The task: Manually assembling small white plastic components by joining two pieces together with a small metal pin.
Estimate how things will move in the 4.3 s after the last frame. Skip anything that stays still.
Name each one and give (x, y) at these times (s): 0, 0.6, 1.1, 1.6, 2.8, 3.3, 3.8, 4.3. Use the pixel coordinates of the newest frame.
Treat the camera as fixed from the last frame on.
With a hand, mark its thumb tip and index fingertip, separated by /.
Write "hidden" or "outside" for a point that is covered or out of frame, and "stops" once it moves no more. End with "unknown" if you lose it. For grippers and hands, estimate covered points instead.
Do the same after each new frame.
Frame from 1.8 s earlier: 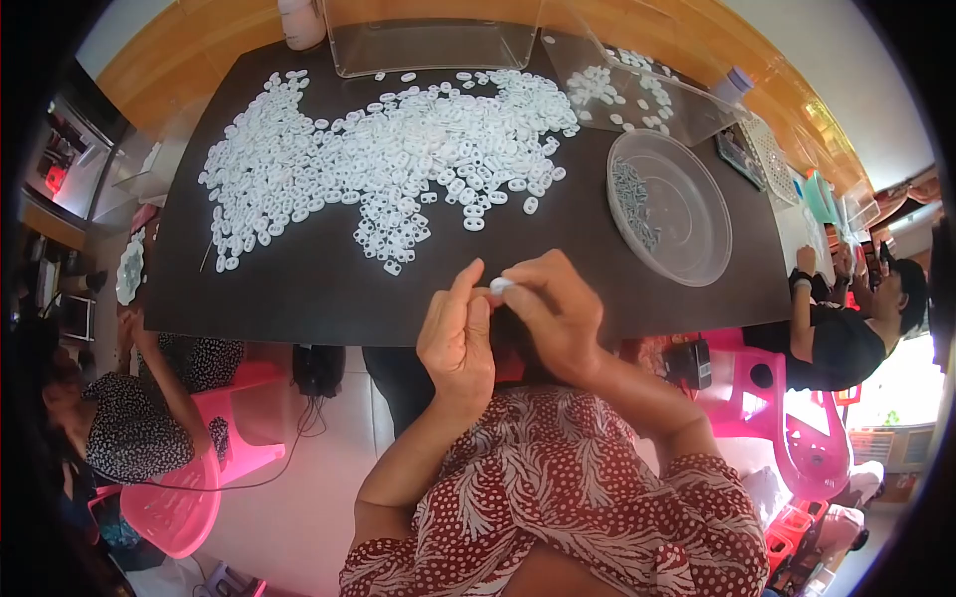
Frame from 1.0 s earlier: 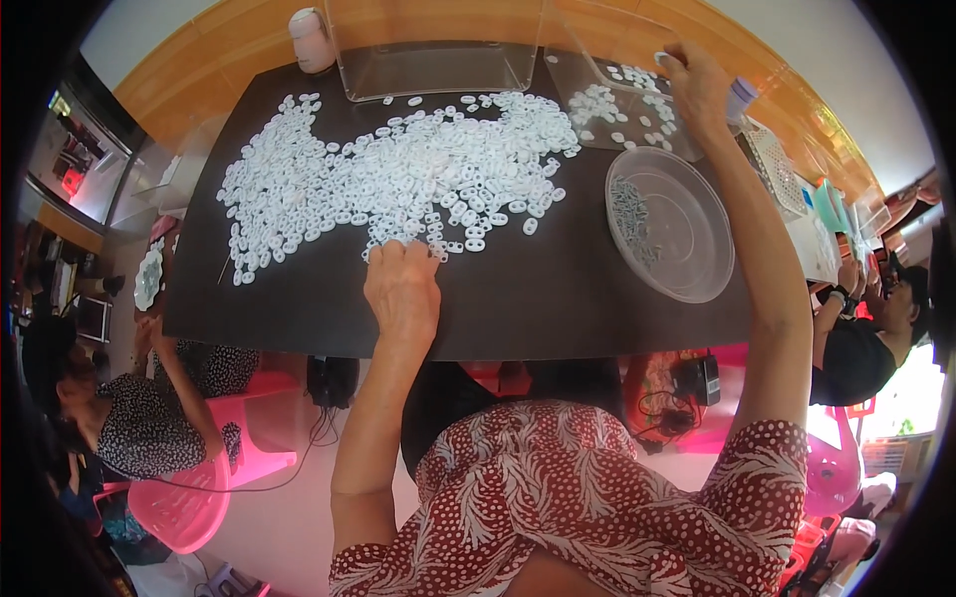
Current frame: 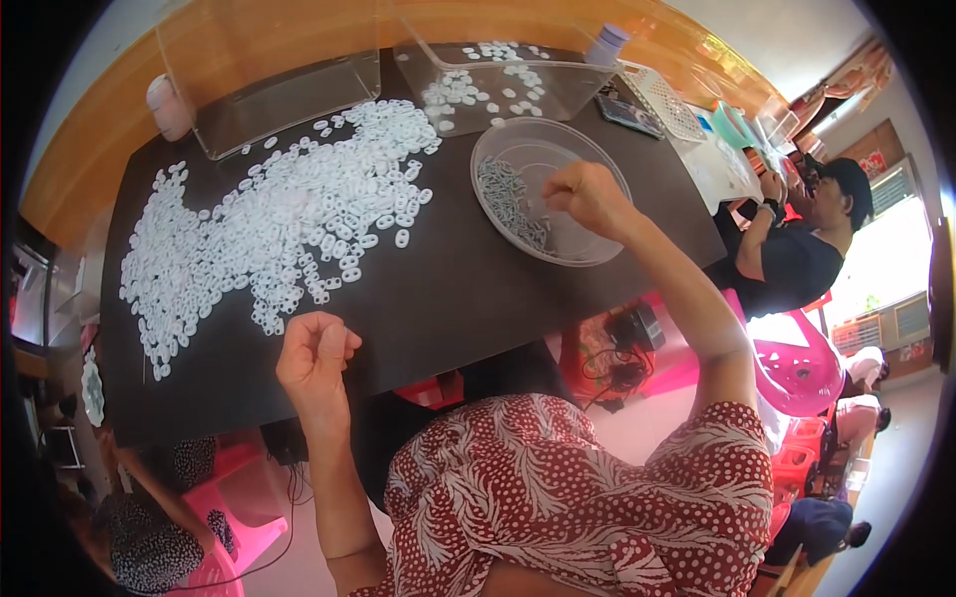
small metal pin: hidden hidden hidden hidden (546, 232) (389, 330) (385, 332) (380, 329)
left hand: (339, 322)/(343, 323) (372, 331)/(367, 314) (375, 334)/(373, 322) (375, 337)/(371, 323) (372, 329)/(371, 318) (376, 330)/(379, 325) (375, 335)/(376, 328) (372, 336)/(373, 330)
right hand: (554, 201)/(552, 193) (548, 209)/(549, 207) (548, 222)/(547, 221) (559, 219)/(562, 218) (553, 237)/(554, 231) (401, 326)/(396, 315) (394, 330)/(391, 317) (385, 331)/(385, 318)

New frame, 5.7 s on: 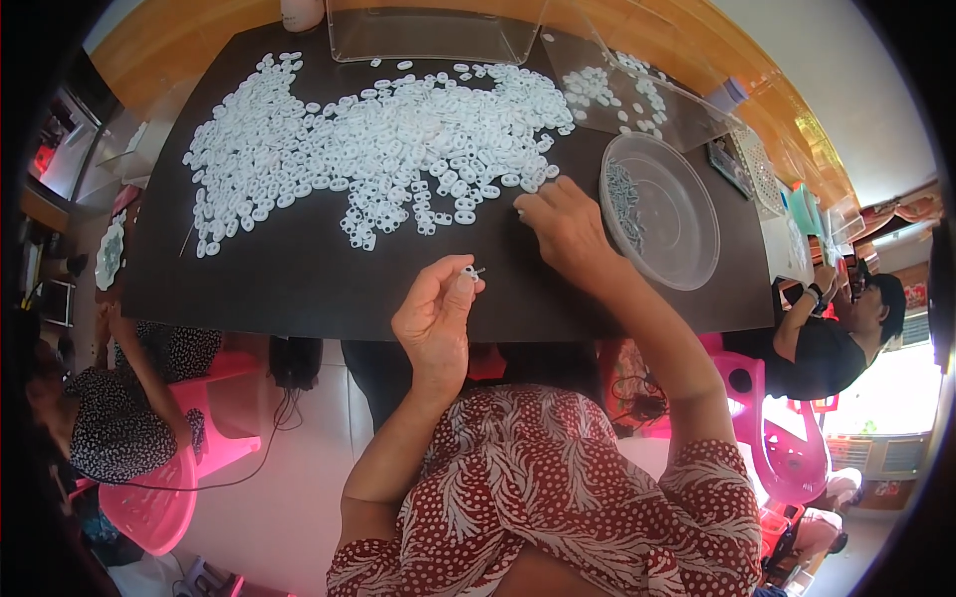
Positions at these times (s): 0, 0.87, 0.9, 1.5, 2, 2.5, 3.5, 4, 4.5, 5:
white plastic insert with holes: (471, 273) (463, 267) (462, 269) (464, 279) (463, 280) (465, 281) (473, 291) (470, 291) (467, 295) (467, 300)
white oval plastic shell: hidden (484, 260) (483, 259) (477, 257) (469, 270) (466, 271) (476, 282) (471, 280) (466, 284) (466, 290)
left hand: (469, 276)/(467, 258) (458, 266)/(458, 262) (459, 267)/(458, 262) (466, 281)/(463, 264) (467, 284)/(457, 260) (457, 280)/(455, 257) (465, 289)/(466, 262) (463, 286)/(460, 258) (455, 295)/(454, 266) (454, 300)/(454, 271)
right hand: (538, 213)/(524, 205) (499, 261)/(494, 251) (498, 260)/(493, 248) (490, 259)/(487, 249) (484, 271)/(481, 260) (477, 290)/(477, 268) (488, 294)/(485, 273) (477, 304)/(477, 270) stops

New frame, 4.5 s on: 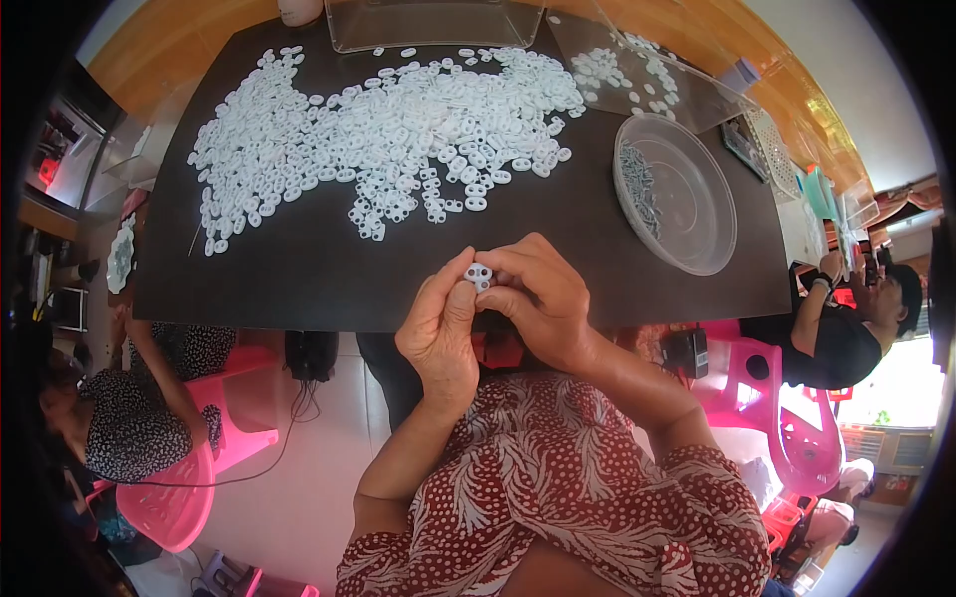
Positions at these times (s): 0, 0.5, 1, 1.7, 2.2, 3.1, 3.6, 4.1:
white plastic insert with holes: (480, 284) (480, 289) (480, 291) (478, 288) (482, 294) (569, 207) (691, 23) hidden
white oval plastic shell: (478, 273) (478, 278) (479, 282) (476, 281) (482, 288) (569, 204) (691, 22) hidden
left hand: (467, 284)/(465, 255) (466, 289)/(465, 260) (468, 293)/(464, 264) (463, 288)/(465, 269) (463, 299)/(470, 281) (468, 224)/(478, 211) (453, 218)/(462, 212) (453, 209)/(461, 204)
right hand: (489, 293)/(487, 258) (489, 297)/(490, 264) (488, 302)/(489, 271) (484, 297)/(488, 269) (482, 301)/(490, 274) (578, 211)/(582, 198) (690, 21)/(693, 15) (677, 64)/(675, 49)

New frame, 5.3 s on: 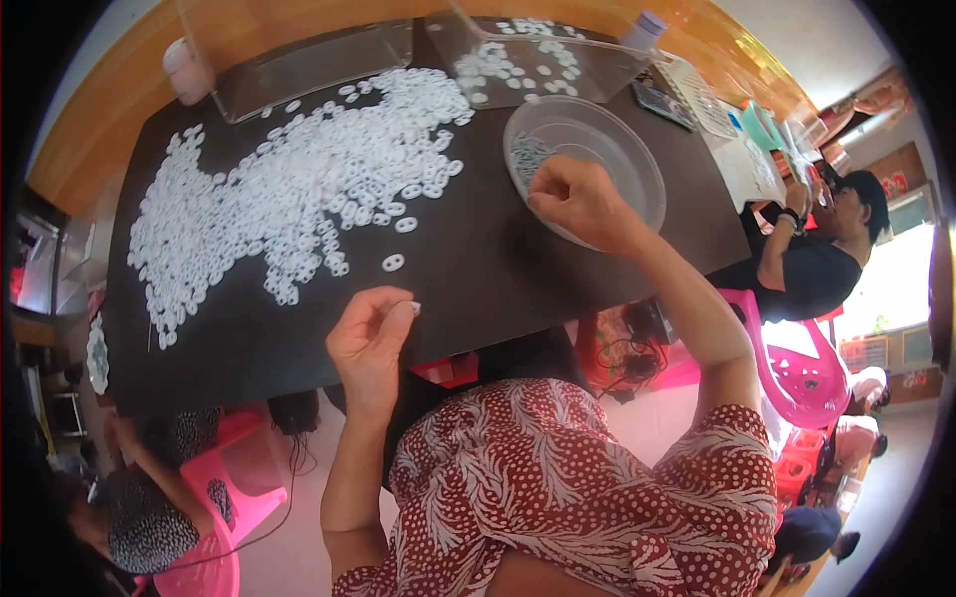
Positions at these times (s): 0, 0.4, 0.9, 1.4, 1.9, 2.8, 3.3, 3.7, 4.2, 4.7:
white plastic insert with holes: (415, 307) (418, 307) (421, 309) (423, 308) (422, 307) (390, 292) (395, 298) (393, 295) (385, 297) (384, 301)
small metal pin: hidden hidden hidden hidden hidden (391, 281) (403, 291) (393, 286) (397, 288) (395, 300)
left hand: (407, 306)/(404, 297) (413, 307)/(410, 297) (414, 308)/(412, 301) (415, 310)/(413, 299) (414, 309)/(412, 299) (377, 292)/(381, 287) (378, 297)/(379, 291) (385, 297)/(383, 285) (379, 299)/(386, 292) (379, 307)/(381, 295)
right hand: (539, 202)/(544, 196) (439, 218)/(430, 198) (454, 216)/(450, 211) (474, 213)/(462, 211) (438, 208)/(433, 201) (402, 282)/(397, 267) (411, 285)/(404, 263) (405, 285)/(399, 267) (412, 280)/(406, 264) (408, 292)/(403, 278)

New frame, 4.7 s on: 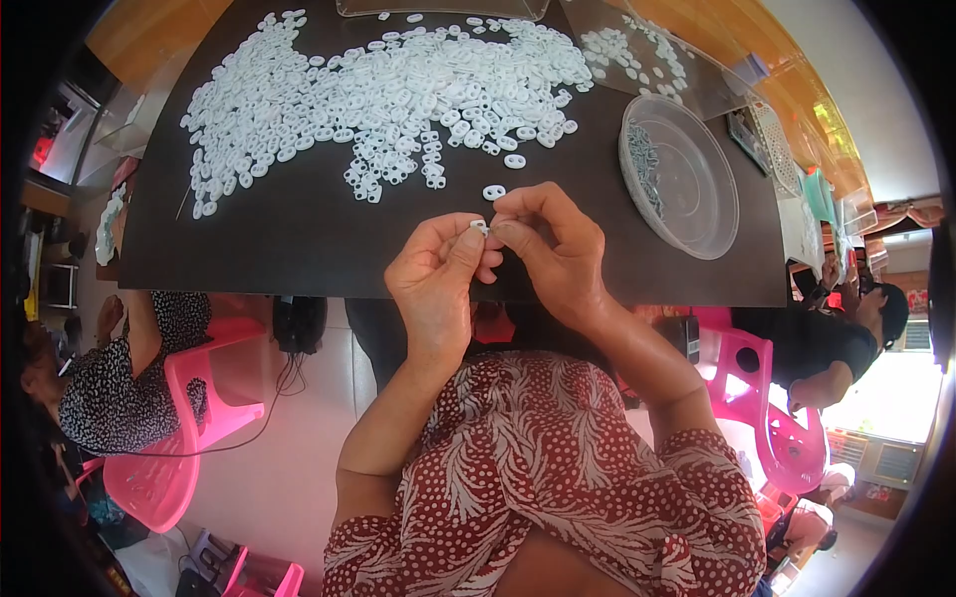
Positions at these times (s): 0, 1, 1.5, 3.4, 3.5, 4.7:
white oval plastic shell: (494, 193) (494, 193) (494, 193) (485, 215) (485, 215) (474, 217)
right hand: (507, 224)/(506, 208) (498, 227)/(497, 219) (522, 217)/(520, 202) (500, 212)/(491, 205) stops

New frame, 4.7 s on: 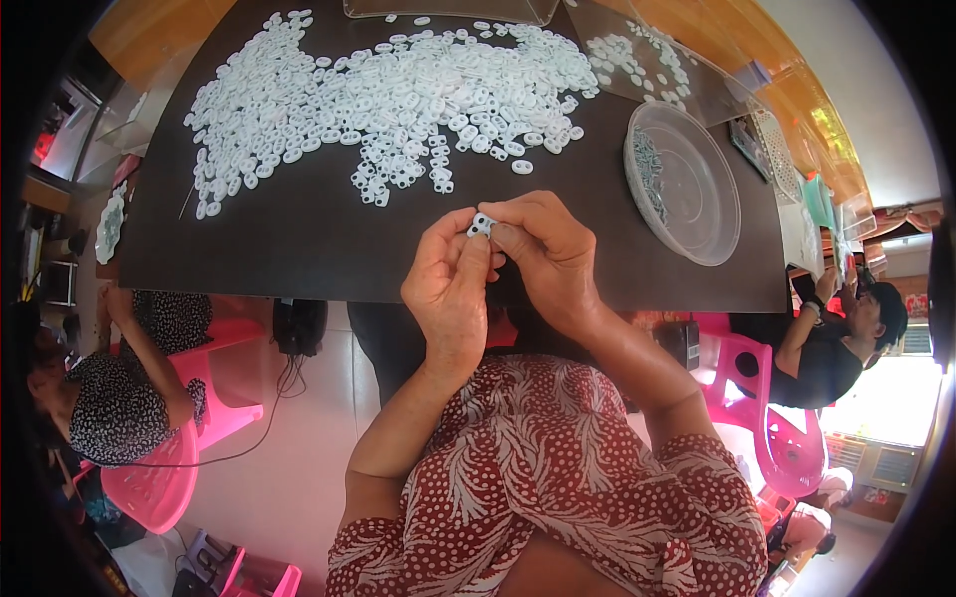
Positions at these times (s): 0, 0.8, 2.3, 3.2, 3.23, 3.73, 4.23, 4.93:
white plastic insert with holes: (476, 231) (486, 238) (492, 237) (492, 250) (492, 250) (488, 250) (484, 254) (478, 258)
white oval plastic shell: (482, 222) (486, 229) (493, 228) (493, 239) (493, 239) (486, 239) (482, 245) (477, 250)
left hand: (478, 237)/(474, 212) (477, 236)/(479, 214) (481, 238)/(485, 209) (483, 251)/(479, 220) (482, 252)/(478, 220) (474, 249)/(475, 230) (465, 251)/(472, 234) (459, 258)/(466, 241)
right hand: (502, 230)/(492, 211) (505, 239)/(497, 216) (505, 249)/(503, 214) (499, 259)/(501, 229) (499, 260)/(501, 229) (495, 258)/(499, 227) (490, 262)/(494, 235) (485, 259)/(490, 235)

